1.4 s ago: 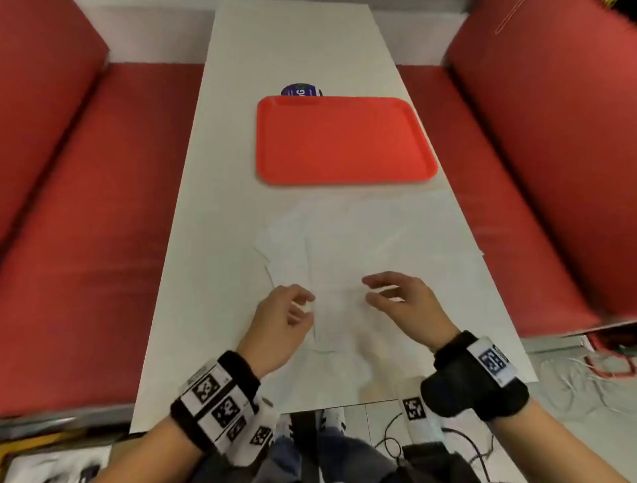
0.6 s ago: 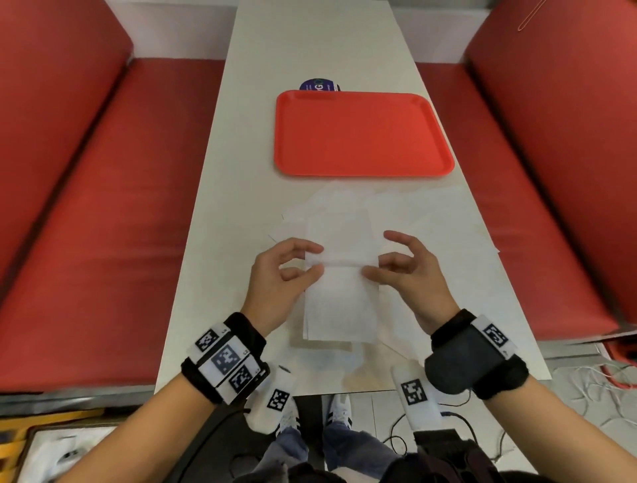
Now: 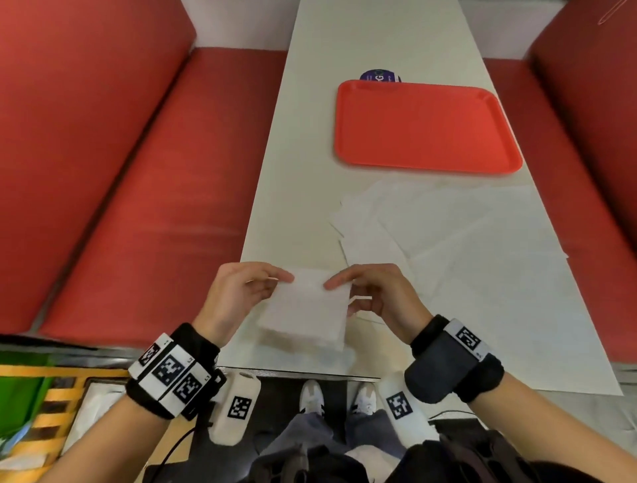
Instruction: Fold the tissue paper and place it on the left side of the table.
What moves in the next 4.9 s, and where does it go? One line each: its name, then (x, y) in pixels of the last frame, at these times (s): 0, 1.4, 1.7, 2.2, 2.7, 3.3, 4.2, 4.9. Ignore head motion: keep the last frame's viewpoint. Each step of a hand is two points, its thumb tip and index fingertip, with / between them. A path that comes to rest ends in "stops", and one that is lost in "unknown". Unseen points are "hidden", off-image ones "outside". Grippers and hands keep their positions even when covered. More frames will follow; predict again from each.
white tissue sheet: hidden (417, 233) (411, 222) (381, 243) (330, 312) (298, 295) (306, 301) (306, 301)
white tissue sheet: hidden hidden hidden hidden hidden hidden (380, 262) (379, 249)
left hand: (267, 278)/(289, 281) (319, 319)/(317, 288) (311, 301)/(316, 266) (368, 248)/(348, 199) (317, 309)/(303, 305) (282, 292)/(281, 275) (306, 297)/(306, 273) (319, 296)/(319, 274)
right hand: (355, 283)/(329, 290) (436, 257)/(435, 230) (439, 248)/(427, 226) (422, 244)/(413, 208) (351, 302)/(351, 301) (321, 293)/(321, 282) (406, 262)/(405, 241) (409, 226)/(416, 232)

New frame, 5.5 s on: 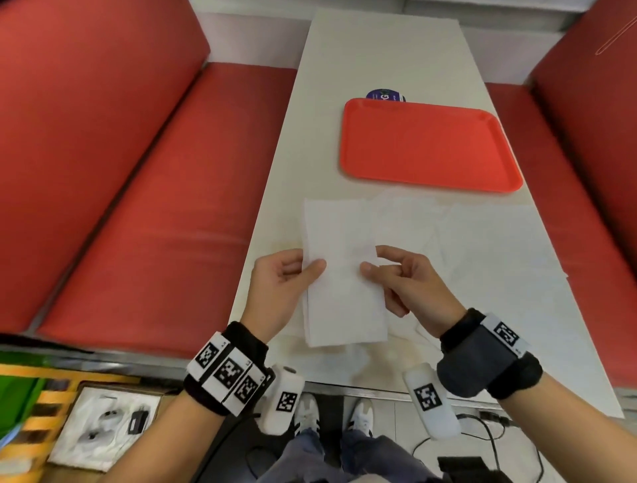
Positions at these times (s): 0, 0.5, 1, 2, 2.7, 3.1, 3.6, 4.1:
white tissue sheet: (342, 272) (304, 323) (302, 302) (316, 298) (316, 298) (316, 298) hidden hidden
white tissue sheet: hidden hidden hidden (469, 319) (489, 297) (424, 285) (326, 280) (298, 309)
left hand: (320, 259)/(324, 261) (264, 299)/(281, 308) (285, 304)/(290, 287) (447, 317)/(446, 300) (471, 284)/(456, 259) (413, 257)/(401, 255) (299, 260)/(301, 256) (283, 301)/(283, 288)
right hand: (365, 263)/(365, 255) (345, 297)/(333, 303) (329, 300)/(326, 287) (492, 312)/(501, 290) (508, 304)/(514, 285) (451, 280)/(446, 285) (356, 263)/(354, 252) (324, 300)/(320, 296)

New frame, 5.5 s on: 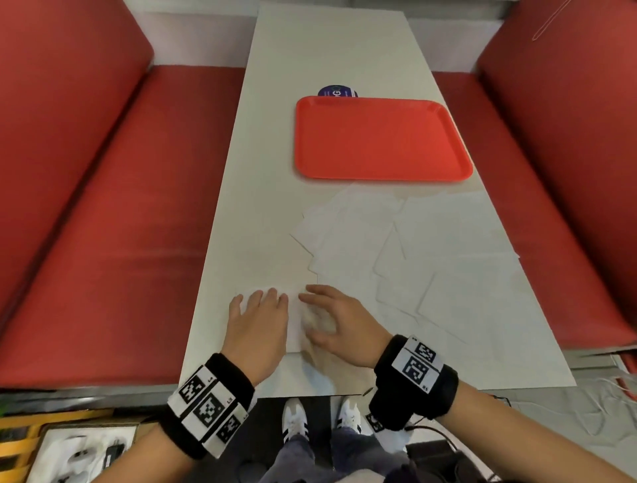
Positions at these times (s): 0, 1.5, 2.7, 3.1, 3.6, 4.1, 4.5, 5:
white tissue sheet: hidden (501, 194) (315, 245) (311, 266) (255, 361) (216, 361) (217, 361) (247, 309)
left hand: (282, 320)/(286, 291) (394, 238)/(402, 224) (294, 237)/(281, 225) (278, 247)/(289, 235) (290, 275)/(280, 279) (241, 258)/(242, 273) (252, 321)/(239, 313) (268, 318)/(269, 282)
right hand: (307, 329)/(298, 290) (441, 220)/(425, 223) (338, 238)/(330, 227) (346, 244)/(331, 232) (298, 265)/(299, 258) (293, 278)/(289, 261) (294, 322)/(291, 317) (308, 309)/(307, 283)

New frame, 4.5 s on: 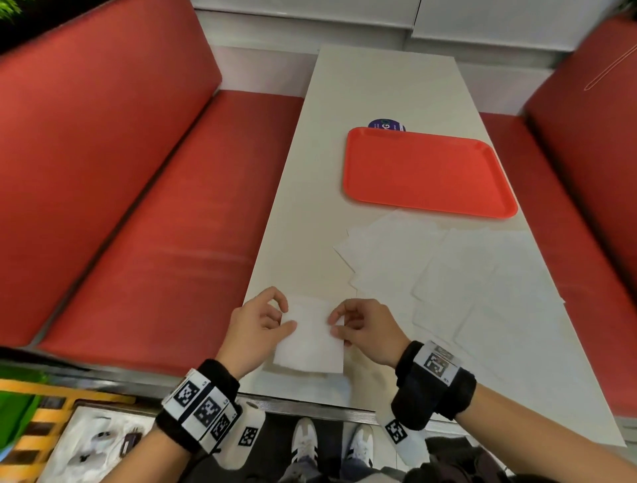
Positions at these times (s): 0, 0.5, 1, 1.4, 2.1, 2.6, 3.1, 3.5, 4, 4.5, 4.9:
white tissue sheet: (311, 335) (338, 297) (338, 297) (338, 297) (338, 297) (338, 297) (338, 297) (338, 297) hidden hidden hidden
white tissue sheet: (446, 271) (446, 271) (459, 269) (454, 271) (429, 301) (398, 307) (348, 331) (324, 358) (319, 315) (329, 309) (329, 309)
left hand: (296, 324)/(287, 314) (309, 324)/(314, 291) (322, 331)/(339, 297) (321, 332)/(339, 298) (395, 284)/(381, 246) (353, 298)/(325, 249) (304, 321)/(306, 309) (283, 317)/(291, 327) (289, 316)/(295, 292) (293, 320)/(290, 283) (300, 328)/(316, 292)
right hand: (333, 331)/(332, 326) (347, 322)/(348, 297) (444, 283)/(460, 271) (444, 285)/(459, 270) (430, 301)/(438, 281) (386, 303)/(377, 305) (342, 312)/(335, 299) (333, 327)/(329, 326) (333, 306)/(329, 291) (348, 299)/(346, 283) (404, 278)/(408, 270)

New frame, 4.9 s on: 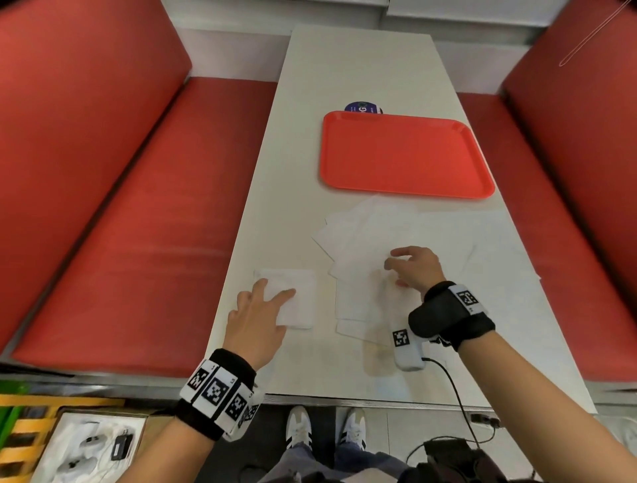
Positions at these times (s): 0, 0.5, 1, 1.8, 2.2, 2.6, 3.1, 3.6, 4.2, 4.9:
white tissue sheet: (370, 257) (365, 256) (358, 273) (324, 279) (298, 315) (281, 287) (278, 292) stops
white tissue sheet: hidden hidden hidden hidden (355, 232) (355, 232) (355, 232) (354, 232) (344, 214) (332, 270)
left hand: (280, 321)/(294, 284) (279, 319)/(294, 284) (322, 245)/(335, 273) (292, 273)/(301, 259) (280, 307)/(284, 299) (272, 296)/(271, 265) (265, 300)/(266, 268) (272, 291)/(271, 267) (303, 243)/(295, 228) (311, 242)/(309, 236)
right hand: (383, 264)/(387, 255) (383, 253)/(383, 242) (380, 254)/(379, 236) (348, 263)/(340, 258) (333, 300)/(326, 298) (310, 289)/(304, 268) (340, 257)/(342, 239) (375, 220)/(373, 223) (368, 216)/(364, 205) (353, 245)/(344, 255)

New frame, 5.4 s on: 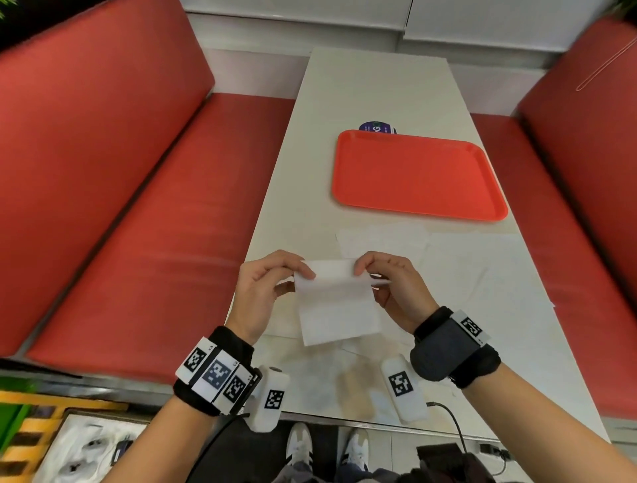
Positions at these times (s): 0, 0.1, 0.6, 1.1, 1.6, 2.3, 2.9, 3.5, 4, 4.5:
white tissue sheet: (336, 302) (332, 300) (293, 306) (296, 310) (296, 310) (296, 310) hidden hidden hidden hidden
white tissue sheet: hidden hidden (379, 270) (379, 270) (371, 283) (362, 288) (323, 289) (305, 323) (293, 302) (301, 307)
left hand: (290, 270)/(307, 275) (293, 272)/(306, 281) (279, 299)/(279, 287) (278, 312)/(278, 283) (304, 304)/(309, 283) (311, 285)/(316, 287) (304, 278)/(308, 270) (269, 298)/(285, 295) (280, 304)/(278, 282) (303, 294)/(310, 279)
right hand: (366, 271)/(358, 275) (361, 272)/(352, 277) (316, 302)/(313, 291) (354, 289)/(360, 269) (362, 299)/(379, 277) (366, 276)/(364, 257) (344, 273)/(340, 290) (326, 295)/(321, 302) (309, 298)/(308, 278) (371, 299)/(375, 282)

